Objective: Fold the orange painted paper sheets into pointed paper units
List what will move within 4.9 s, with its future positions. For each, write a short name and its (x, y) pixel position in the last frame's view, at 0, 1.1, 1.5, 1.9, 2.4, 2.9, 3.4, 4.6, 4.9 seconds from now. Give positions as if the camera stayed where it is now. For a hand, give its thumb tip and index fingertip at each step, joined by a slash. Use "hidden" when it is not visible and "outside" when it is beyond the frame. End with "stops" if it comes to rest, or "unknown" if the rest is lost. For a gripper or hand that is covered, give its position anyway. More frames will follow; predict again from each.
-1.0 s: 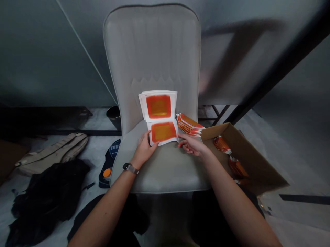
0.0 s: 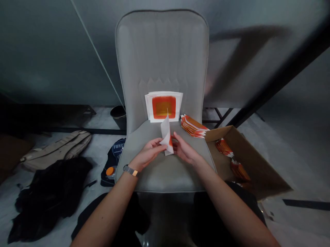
orange and gold painted paper sheet: (167, 137) (175, 146) (177, 149) (177, 150) (178, 152) (179, 153) stops
right hand: (173, 133)/(166, 137) (172, 148)/(172, 139) (179, 144)/(179, 136) (177, 144)/(178, 137) (177, 144)/(177, 138) (177, 146)/(178, 139) (177, 147)/(177, 140) (181, 137)/(181, 139) (183, 136)/(184, 140)

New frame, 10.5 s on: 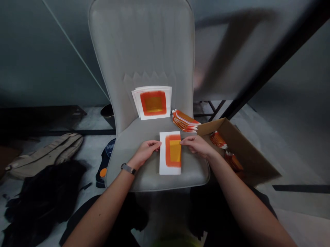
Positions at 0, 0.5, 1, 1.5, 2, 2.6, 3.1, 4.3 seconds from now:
orange and gold painted paper sheet: (170, 152) (170, 152) (169, 151) (171, 150) (171, 150) (172, 148) (168, 145) (169, 146)
right hand: (180, 142)/(182, 144) (175, 143)/(177, 145) (167, 146)/(169, 147) (171, 145)/(174, 147) (178, 144)/(180, 145) (181, 142)/(182, 144) (176, 139)/(179, 141) (177, 141)/(179, 144)

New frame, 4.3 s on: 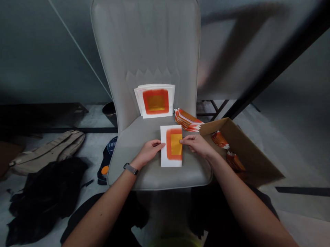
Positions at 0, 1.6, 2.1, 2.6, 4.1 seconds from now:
orange and gold painted paper sheet: (171, 145) (172, 144) (171, 144) (172, 143) (164, 143)
right hand: (179, 140)/(182, 143) (178, 143)/(181, 141) (178, 143)/(180, 142) (179, 141)/(182, 139) (172, 143)/(174, 145)

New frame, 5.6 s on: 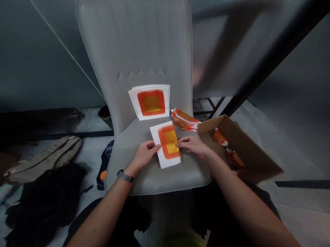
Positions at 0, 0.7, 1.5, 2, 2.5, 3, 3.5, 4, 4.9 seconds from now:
orange and gold painted paper sheet: (166, 144) (166, 142) (151, 140) (159, 140) (150, 139) (156, 139) (157, 139) (149, 141) (146, 135)
left hand: (163, 145)/(163, 146) (163, 143)/(164, 142) (148, 141)/(148, 141) (156, 139)/(156, 140) (147, 140)/(147, 142) (151, 140)/(151, 142) (154, 141)/(154, 143) (145, 142)/(145, 145) (142, 139)/(142, 141)
right hand: (175, 145)/(177, 146) (168, 146)/(167, 145) (183, 144)/(183, 145) (163, 145)/(162, 144) (177, 143)/(177, 144) (167, 141)/(168, 142) (165, 146)/(166, 147) (176, 145)/(176, 146) (175, 149)/(174, 151)

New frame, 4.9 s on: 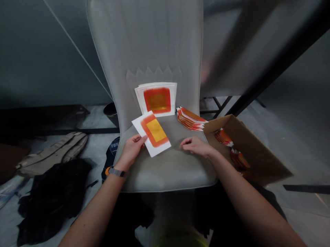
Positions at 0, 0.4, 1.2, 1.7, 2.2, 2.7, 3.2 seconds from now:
orange and gold painted paper sheet: (152, 133) (156, 134) (148, 135) (160, 131) (154, 134) (159, 129) (168, 137)
left hand: (149, 137)/(148, 139) (153, 137)/(153, 139) (145, 138)/(144, 142) (158, 134)/(156, 138) (151, 137)/(149, 140) (155, 132)/(153, 137) (164, 139)/(163, 141)
right hand: (180, 148)/(180, 149) (175, 143)/(175, 145) (186, 140)/(185, 142) (172, 141)/(172, 143) (186, 142)/(185, 143) (179, 139)/(178, 140) (180, 139)/(179, 140)

